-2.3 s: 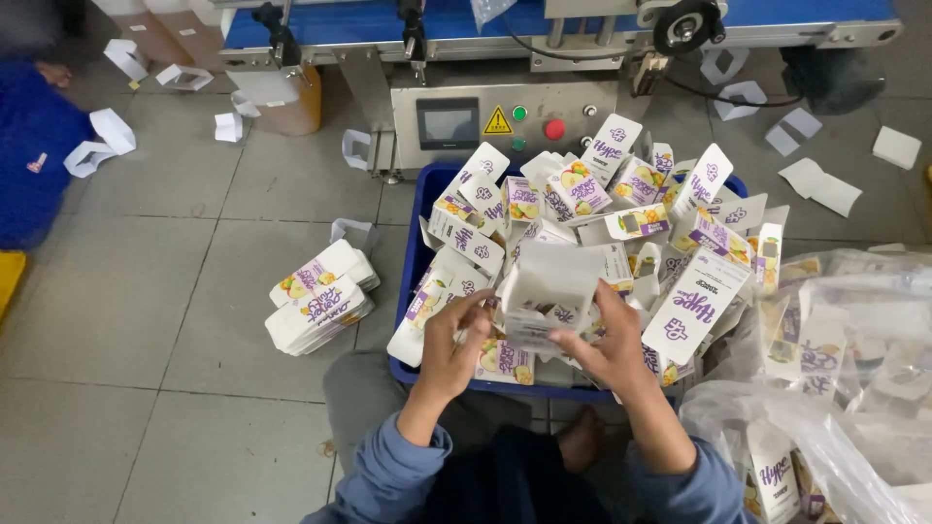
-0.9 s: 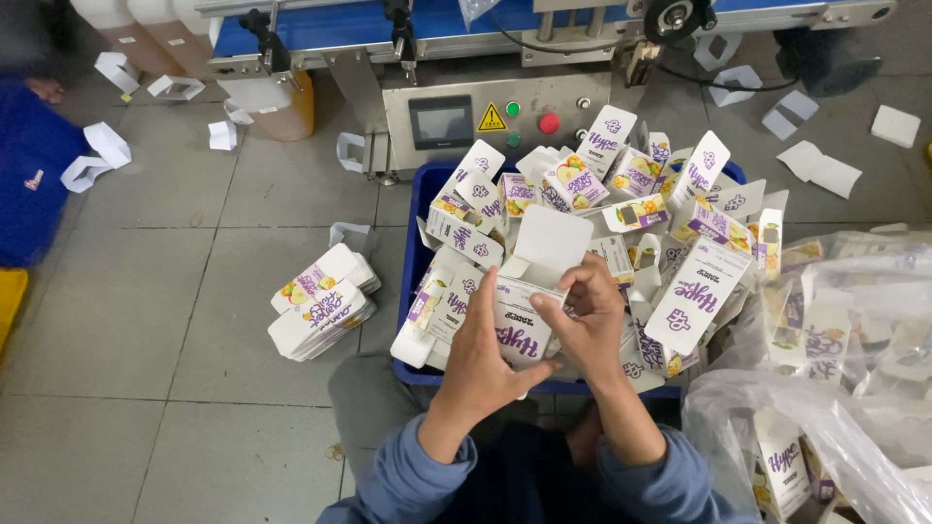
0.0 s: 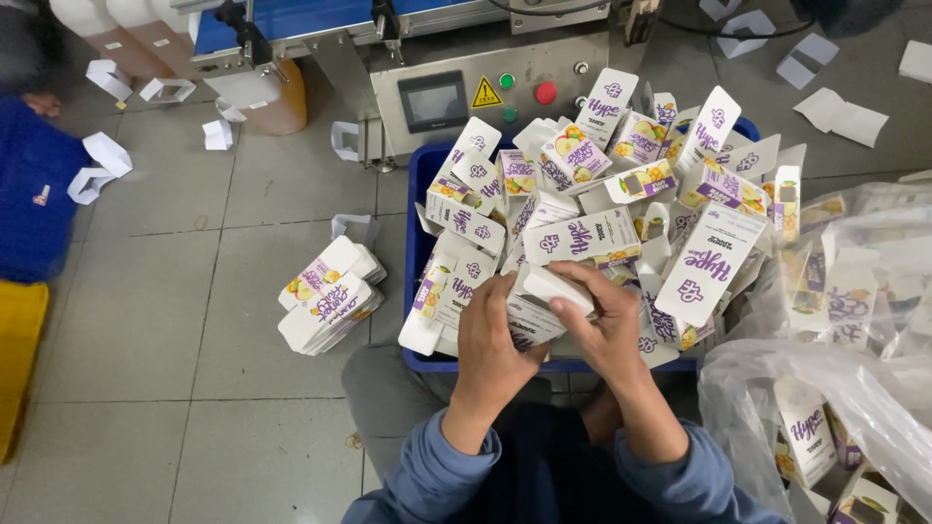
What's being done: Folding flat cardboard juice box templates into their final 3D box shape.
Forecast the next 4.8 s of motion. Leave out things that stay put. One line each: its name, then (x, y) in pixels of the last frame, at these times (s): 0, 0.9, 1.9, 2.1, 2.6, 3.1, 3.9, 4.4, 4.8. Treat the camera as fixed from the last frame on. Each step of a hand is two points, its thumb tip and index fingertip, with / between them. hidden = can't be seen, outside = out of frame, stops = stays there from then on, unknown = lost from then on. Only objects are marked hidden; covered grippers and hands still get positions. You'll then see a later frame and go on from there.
white and purple juice carton: (542, 306) (523, 307) (538, 382) (545, 388) (546, 369) (471, 160) (440, 170) stops
white and purple juice carton: (449, 290) (449, 290) (449, 290) (449, 290) (449, 290) (449, 290) (436, 287) (528, 304) (545, 332)
left hand: (546, 333)/(513, 273) (555, 338)/(484, 258) (561, 408)/(535, 341) (569, 413)/(548, 353) (566, 393)/(538, 323) (484, 175)/(432, 149) (440, 295)/(422, 276) (530, 353)/(531, 276) (567, 350)/(549, 280)
right hand: (548, 300)/(554, 265) (535, 312)/(537, 263) (552, 385)/(554, 357) (560, 395)/(565, 375) (565, 370)/(570, 350) (593, 382)/(614, 339) (554, 391)/(549, 370) (557, 308)/(544, 279) (541, 372)/(550, 280)

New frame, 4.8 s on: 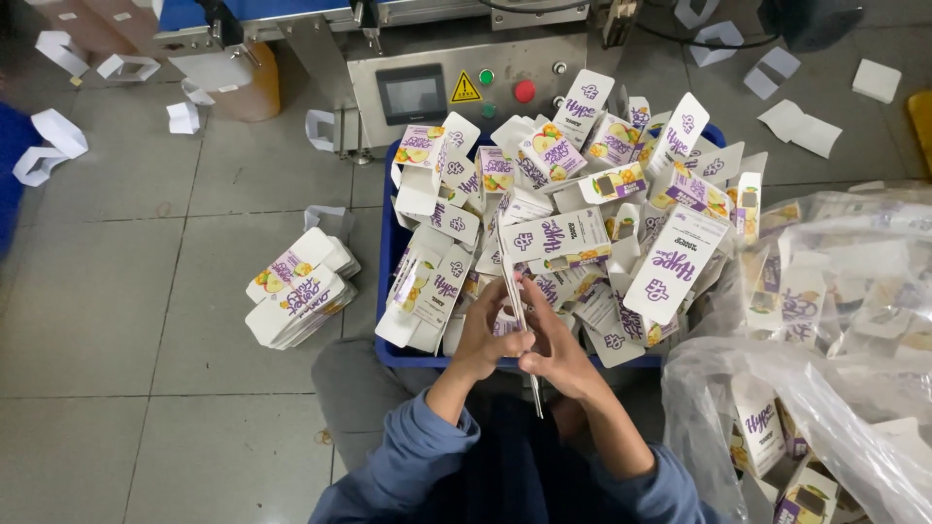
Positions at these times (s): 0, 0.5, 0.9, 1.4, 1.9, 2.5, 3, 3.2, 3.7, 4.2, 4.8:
white and purple juice carton: (518, 320) (507, 325) (487, 343) (503, 354) (505, 345) (503, 337) (578, 324) (560, 314) (541, 302) (612, 283) (551, 322)
white and purple juice carton: hidden hidden hidden hidden hidden (488, 344) (413, 293) (425, 288) stops
left hand: (540, 341)/(525, 273) (529, 368)/(517, 295) (512, 372)/(503, 315) (503, 368)/(499, 314) (504, 370)/(504, 314) (481, 362)/(496, 333) (389, 299)/(380, 268) (448, 286)/(430, 249) (528, 311)/(519, 254) (582, 343)/(538, 244) (560, 326)/(542, 283)
right hand: (515, 362)/(525, 272) (504, 382)/(505, 294) (485, 390)/(492, 312) (498, 397)/(496, 313) (494, 397)/(503, 316) (490, 384)/(511, 307) (605, 354)/(564, 306) (559, 354)/(556, 319) (611, 322)/(649, 262) (597, 311)/(607, 273) (569, 277)/(569, 299)

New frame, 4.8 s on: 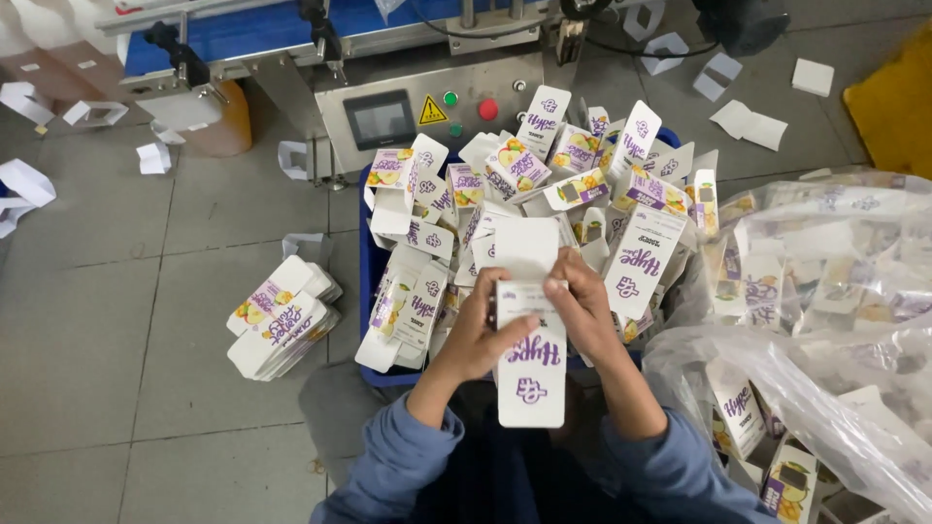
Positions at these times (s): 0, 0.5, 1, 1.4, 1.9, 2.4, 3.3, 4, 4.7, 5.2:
white and purple juice carton: (529, 323) (512, 359) (512, 404) (508, 365) (510, 376) (502, 372) (595, 220) stops
white and purple juice carton: (403, 306) (403, 306) (403, 306) (403, 306) (403, 306) (403, 306) (403, 306) (394, 297) (470, 311) (504, 311)
left hand: (538, 326)/(519, 287) (517, 357)/(505, 335) (512, 400)/(496, 369) (535, 405)/(475, 322) (521, 411)/(490, 329) (517, 401)/(487, 325) (405, 345)/(384, 322) (379, 323)/(364, 319) (472, 351)/(470, 337) (481, 340)/(470, 310)
right hand: (543, 280)/(546, 301) (527, 334)/(538, 339) (527, 385)/(542, 344) (525, 368)/(536, 355) (525, 348)/(516, 329) (505, 378)/(501, 338) (501, 349)/(515, 321) (486, 419)/(479, 407) (448, 336)/(524, 262) (489, 338)/(500, 309)

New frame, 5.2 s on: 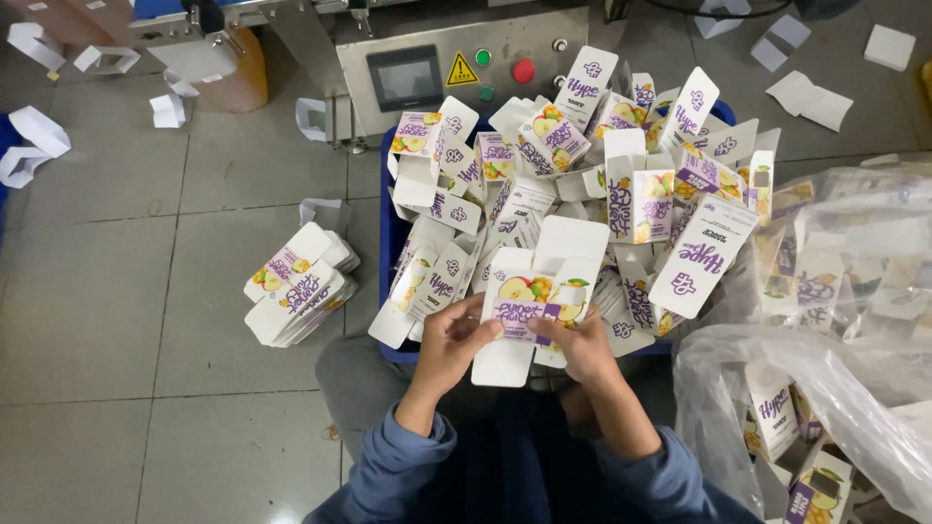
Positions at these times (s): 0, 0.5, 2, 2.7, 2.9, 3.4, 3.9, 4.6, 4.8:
white and purple juice carton: (539, 301) (484, 308) (513, 335) (525, 326) (518, 326) (520, 320) (509, 327) (520, 357) (543, 333)
left hand: (508, 327)/(496, 293) (462, 289)/(482, 289) (529, 355)/(460, 268) (523, 356)/(505, 282) (520, 358)/(500, 280) (540, 358)/(495, 269) (537, 361)/(485, 267) (529, 394)/(500, 313) (540, 388)/(477, 289)
right hand: (516, 324)/(529, 294) (546, 313)/(564, 271) (532, 300)/(546, 286) (532, 292)/(528, 272) (529, 294)/(516, 278) (512, 326)/(514, 269) (512, 324)/(518, 298) (532, 352)/(536, 349) (564, 322)/(574, 276)

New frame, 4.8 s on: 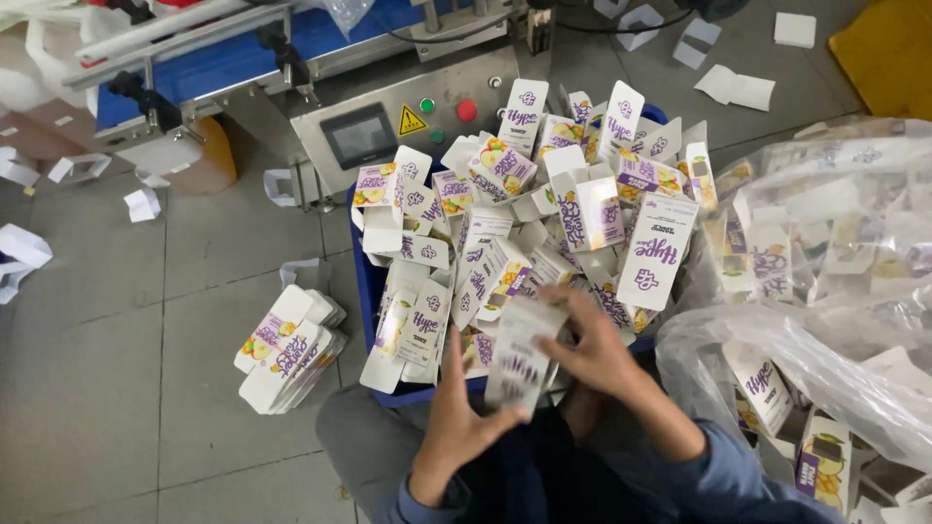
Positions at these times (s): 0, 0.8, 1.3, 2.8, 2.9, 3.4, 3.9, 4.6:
white and purple juice carton: (521, 354) (558, 254) stops
white and purple juice carton: (406, 326) (413, 324) (468, 332) (541, 296) (527, 313) (516, 345) (504, 347) (501, 336)
left hand: (527, 408)/(452, 324) (413, 343)/(391, 328) (477, 373)/(463, 317) (480, 359)/(459, 283) (521, 359)/(459, 283) (501, 331)/(506, 319) (469, 316)/(480, 319) (514, 367)/(460, 297)
right hand: (540, 339)/(540, 294) (552, 318)/(593, 268) (509, 323)/(492, 305) (550, 321)/(561, 262) (540, 322)/(577, 232) (524, 313)/(539, 321) (505, 303)/(527, 320) (504, 342)/(534, 246)

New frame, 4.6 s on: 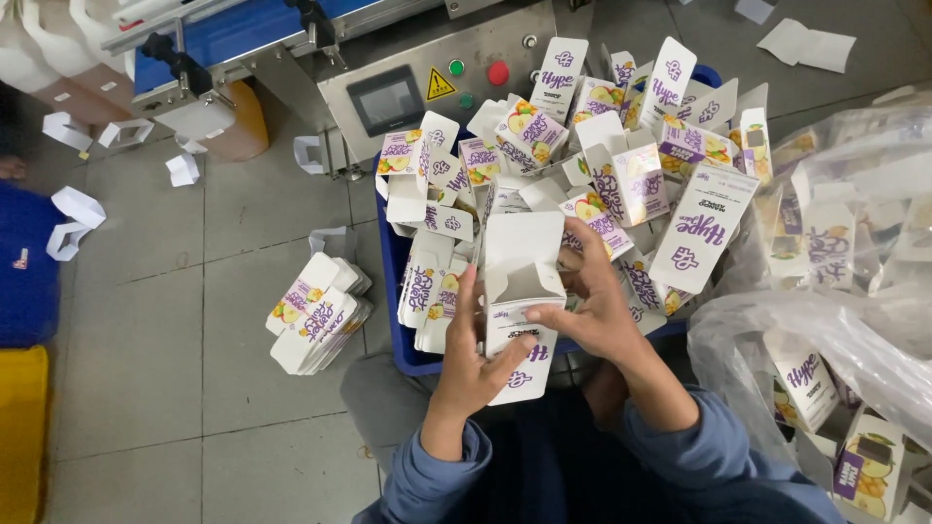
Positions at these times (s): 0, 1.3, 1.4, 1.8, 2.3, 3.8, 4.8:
white and purple juice carton: (521, 309) (527, 352) (529, 352) (530, 360) (525, 362) (504, 334) (453, 169)
left hand: (533, 341)/(481, 267) (549, 349)/(512, 278) (551, 354)/(513, 280) (547, 341)/(514, 283) (533, 338)/(506, 284) (511, 363)/(462, 288) (486, 168)/(402, 129)
right hand: (524, 315)/(562, 216) (564, 297)/(535, 275) (566, 300)/(541, 276) (564, 304)/(529, 277) (541, 326)/(528, 294) (518, 316)/(518, 266) (572, 354)/(587, 291)

